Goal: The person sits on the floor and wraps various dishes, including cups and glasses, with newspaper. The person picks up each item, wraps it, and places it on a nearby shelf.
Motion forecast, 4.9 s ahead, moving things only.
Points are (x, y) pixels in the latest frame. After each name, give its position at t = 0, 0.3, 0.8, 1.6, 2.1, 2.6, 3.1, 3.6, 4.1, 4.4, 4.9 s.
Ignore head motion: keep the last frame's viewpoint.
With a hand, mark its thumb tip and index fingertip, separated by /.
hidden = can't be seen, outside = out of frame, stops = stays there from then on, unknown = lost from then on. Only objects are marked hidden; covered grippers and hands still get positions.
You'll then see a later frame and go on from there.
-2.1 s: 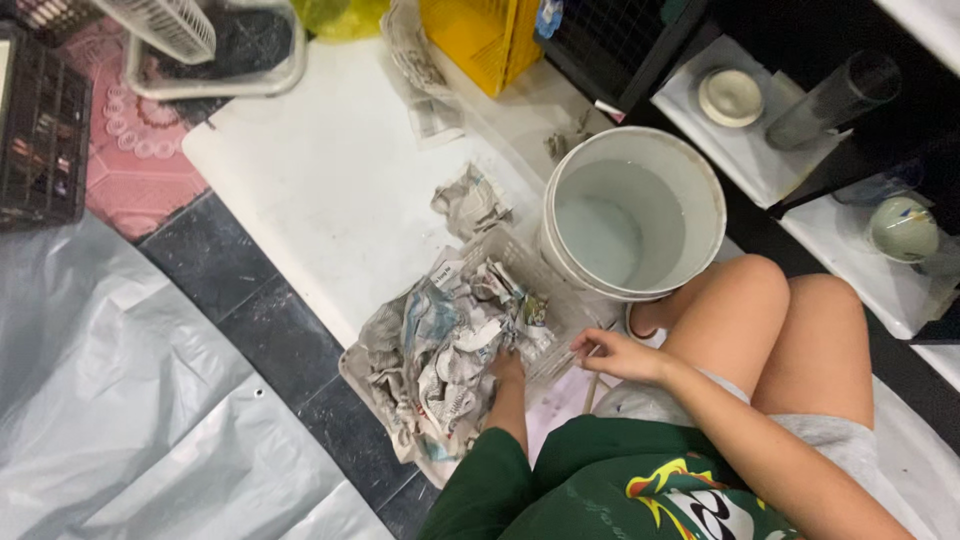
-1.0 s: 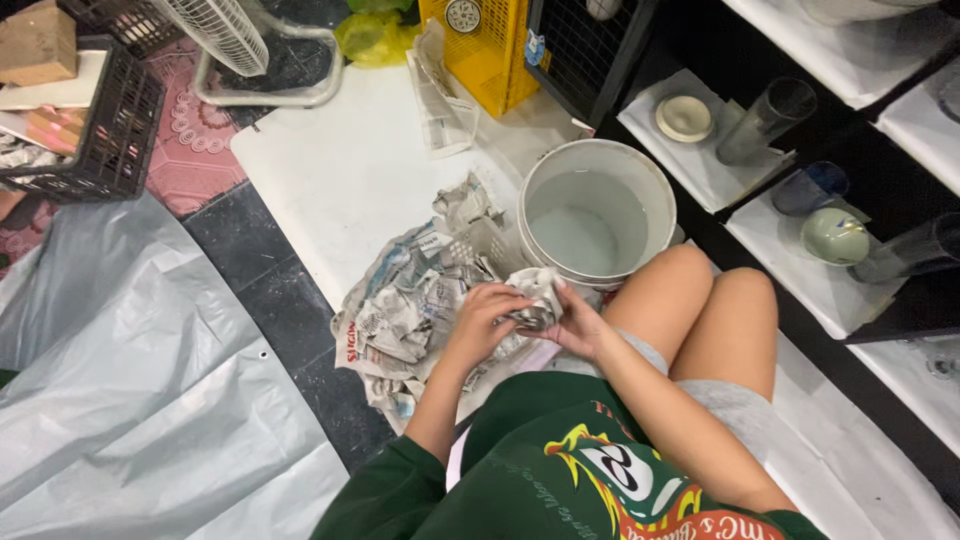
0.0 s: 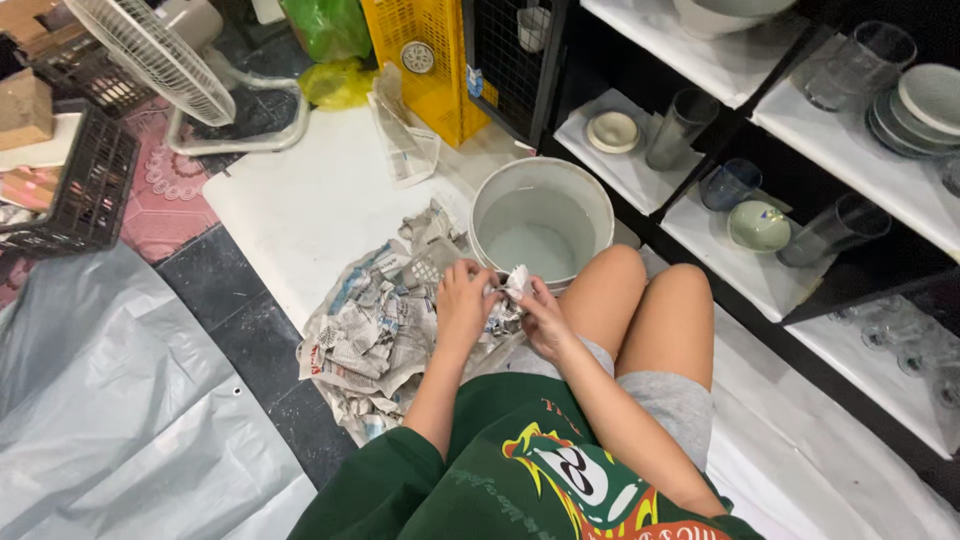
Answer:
small blue and white ceramic cup: hidden hidden (523, 273) (536, 273) (499, 287) (445, 289) (495, 308) (501, 306) (517, 292) (515, 295) (610, 284)
small crumpled black-and-white newspaper piece: (509, 293) (505, 297) (535, 294) (526, 293) (500, 312) (494, 298) hidden hidden hidden hidden hidden
large crumpled newspaper with blue and red print: (367, 330) (367, 330) (367, 330) (367, 330) (367, 330) (367, 330) (367, 330) (394, 352) (387, 329) (374, 328) (374, 328)
left hand: (498, 299)/(494, 280) (489, 291)/(485, 273) (524, 300)/(524, 284) (488, 281)/(490, 290) (487, 299)/(476, 293) (433, 298)/(423, 284) (479, 323)/(469, 297) (429, 383)/(406, 364) (437, 337)/(421, 317) (511, 335)/(496, 274) (610, 315)/(595, 254)
right hand: (518, 295)/(518, 278) (520, 294)/(518, 277) (558, 268)/(526, 276) (580, 273)/(548, 268) (516, 302)/(520, 273) (511, 308)/(520, 287) (498, 311)/(498, 294) (507, 306)/(510, 292) (522, 298)/(512, 292) (532, 292)/(515, 296) (594, 308)/(632, 252)

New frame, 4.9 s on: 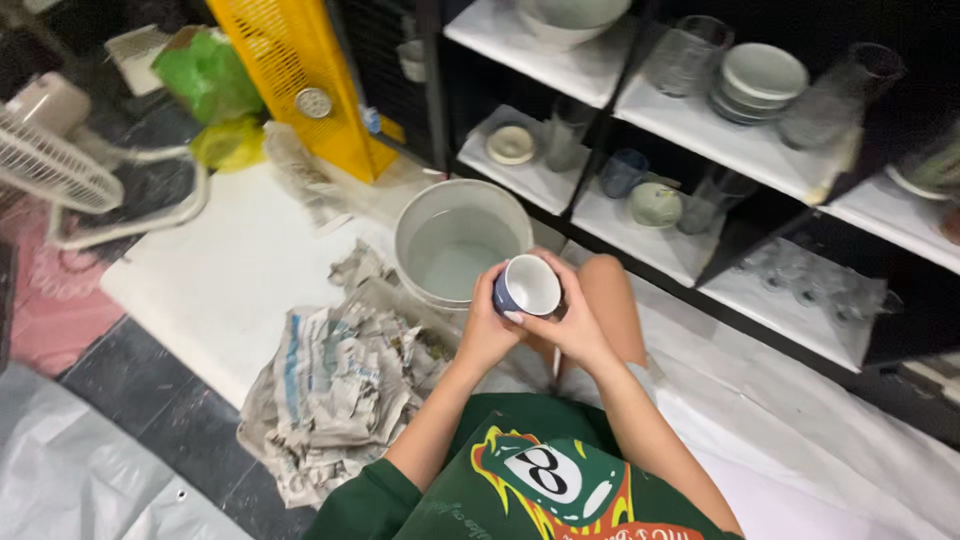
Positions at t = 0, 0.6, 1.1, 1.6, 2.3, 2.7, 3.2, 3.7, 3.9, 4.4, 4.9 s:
small blue and white ceramic cup: (526, 287) (651, 289) (686, 286) (677, 249) (653, 219) (649, 222) (655, 221) (667, 219) (679, 232) (648, 235) (643, 232)
left hand: (533, 315)/(507, 261) (650, 322)/(638, 257) (690, 319)/(675, 258) (635, 287)/(624, 255) (630, 250)/(624, 239) (629, 249)/(625, 242) (626, 247)/(622, 241) (625, 241)/(625, 240) (626, 228)/(630, 229) (615, 217)/(624, 219) (608, 228)/(616, 230)
right hand: (515, 313)/(539, 252) (639, 319)/(693, 265) (673, 323)/(710, 306) (674, 271)/(679, 265) (651, 223)/(659, 222) (645, 227)/(653, 224) (649, 230)/(655, 227) (665, 237)/(671, 229) (671, 254)/(679, 245) (646, 256)/(652, 249) (639, 252)/(646, 242)

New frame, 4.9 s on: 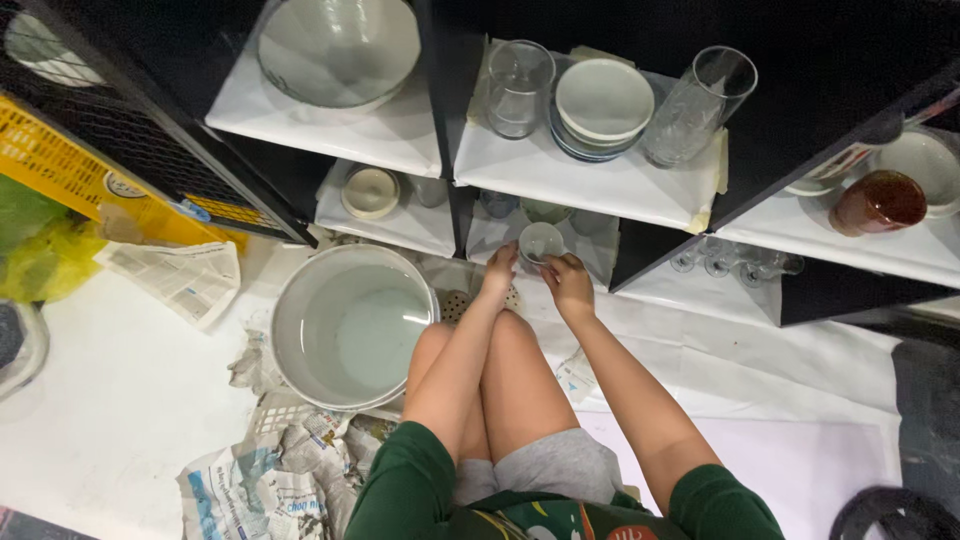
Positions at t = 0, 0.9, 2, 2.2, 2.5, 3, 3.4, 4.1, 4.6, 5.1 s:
large crumpled newspaper with blue and red print: (267, 492) (287, 512) outside outside outside outside stops
left hand: (506, 246)/(516, 241) (290, 456)/(255, 442) (357, 461)/(347, 469) (352, 461)/(336, 443) (324, 413)/(309, 387) (335, 456)/(336, 459) (312, 415)/(314, 416) (305, 417)/(323, 408) (312, 396)/(331, 394) (321, 389)/(320, 420)
right hand: (542, 271)/(546, 259) (341, 450)/(321, 429) (362, 449)/(355, 437) (355, 449)/(348, 436) (355, 450)/(345, 434) (355, 448)/(348, 433) (359, 451)/(351, 440) (353, 431)/(347, 429) (337, 420)/(333, 423) (338, 421)/(334, 428)

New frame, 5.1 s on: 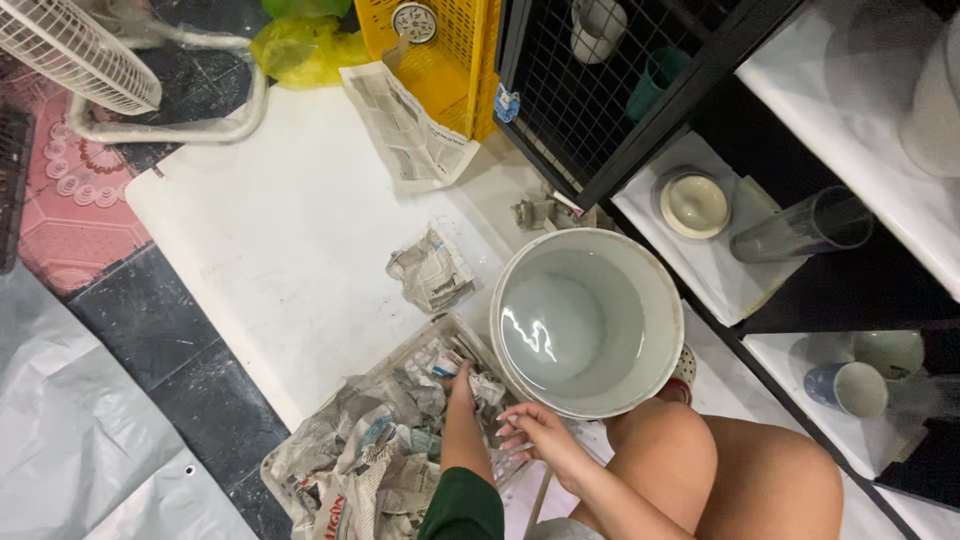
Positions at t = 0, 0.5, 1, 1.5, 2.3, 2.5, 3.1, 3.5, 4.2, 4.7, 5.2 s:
newspaper piece with large red letters and blue stripe: (454, 369) (461, 361) (436, 367) (428, 412) (487, 430) (497, 441) (495, 437) (500, 455) (497, 439) (502, 433) (510, 430)
left hand: (469, 347)/(438, 366) (483, 350)/(437, 354) (453, 370)/(428, 365) (441, 426)/(425, 406) (471, 423)/(473, 395) (481, 424)/(476, 400) (494, 438)/(487, 415) (471, 424)/(478, 402) (437, 431)/(480, 406) (441, 426)/(482, 413) (435, 422)/(457, 405)
right hand: (517, 417)/(505, 418) (519, 420)/(508, 422) (516, 402)/(507, 404) (508, 425)/(508, 411) (507, 476)/(511, 425) (510, 481)/(512, 426) (508, 488)/(515, 421) (503, 486)/(511, 436) (517, 453)/(508, 452) (534, 449)/(521, 447) (549, 428)/(536, 431)

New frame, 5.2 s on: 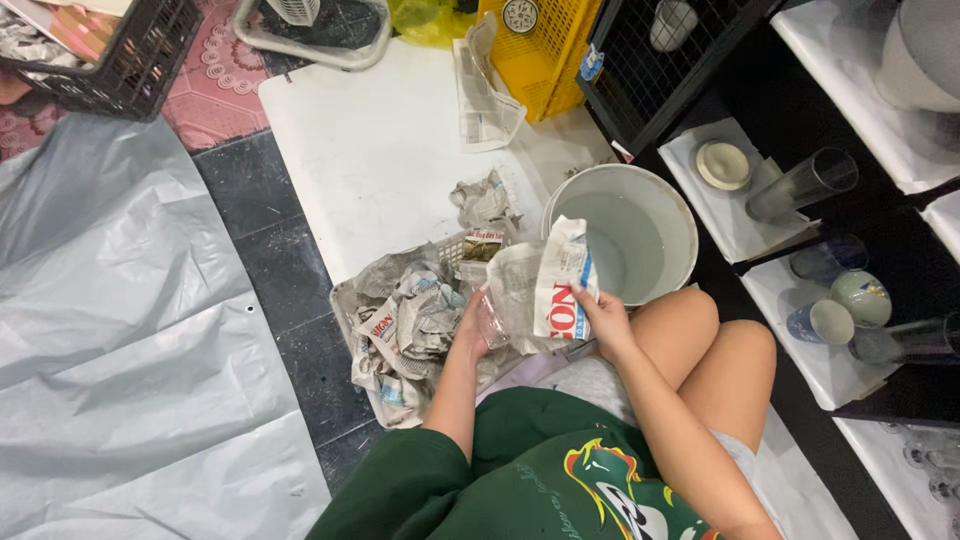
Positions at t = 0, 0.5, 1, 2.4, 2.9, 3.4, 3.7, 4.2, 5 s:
clear drinking glass: (489, 321) (457, 300) (510, 262) outside outside outside (899, 372) (865, 355) (866, 345)
newspaper piece with large red letters and blue stripe: (546, 288) (517, 306) (520, 311) hidden hidden hidden hidden hidden hidden
left hand: (482, 286)/(500, 284) (442, 274)/(456, 269) (521, 274)/(503, 239) (922, 514)/outside (881, 524)/(929, 476) (784, 341)/(765, 326) (767, 310)/(748, 311) (761, 325)/(752, 320) (792, 322)/(796, 325)
right hand: (578, 288)/(566, 295) (543, 316)/(557, 282) (538, 324)/(541, 285) outside (946, 524)/outside (867, 404)/(931, 404) (833, 369)/(885, 369) (808, 356)/(861, 355) (788, 362)/(813, 370)

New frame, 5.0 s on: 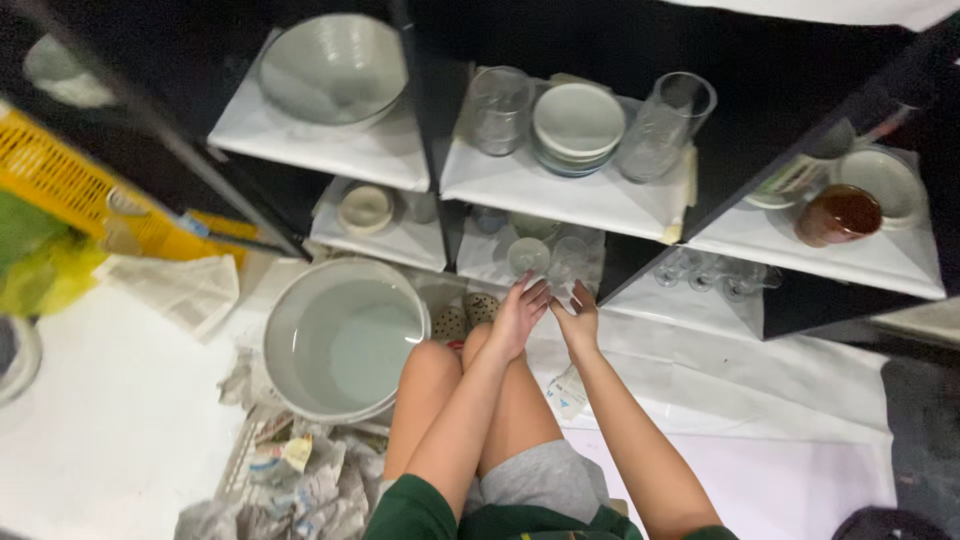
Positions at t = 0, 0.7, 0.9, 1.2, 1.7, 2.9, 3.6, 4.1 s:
large crumpled newspaper with blue and red print: (278, 513) (278, 513) outside outside outside stops
left hand: (520, 282)/(532, 271) (315, 414)/(324, 416) (309, 465)/(274, 452) (353, 499)/(341, 468) (344, 434)/(317, 416) (333, 428)/(328, 436) (318, 420)/(324, 426) (299, 432)/(299, 437)
right hand: (553, 300)/(576, 283) (410, 342)/(405, 322) (369, 386)/(361, 371) (368, 417)/(364, 413) (349, 415)/(345, 418) (330, 441)/(326, 447) (341, 435)/(339, 439) (347, 435)/(346, 435)

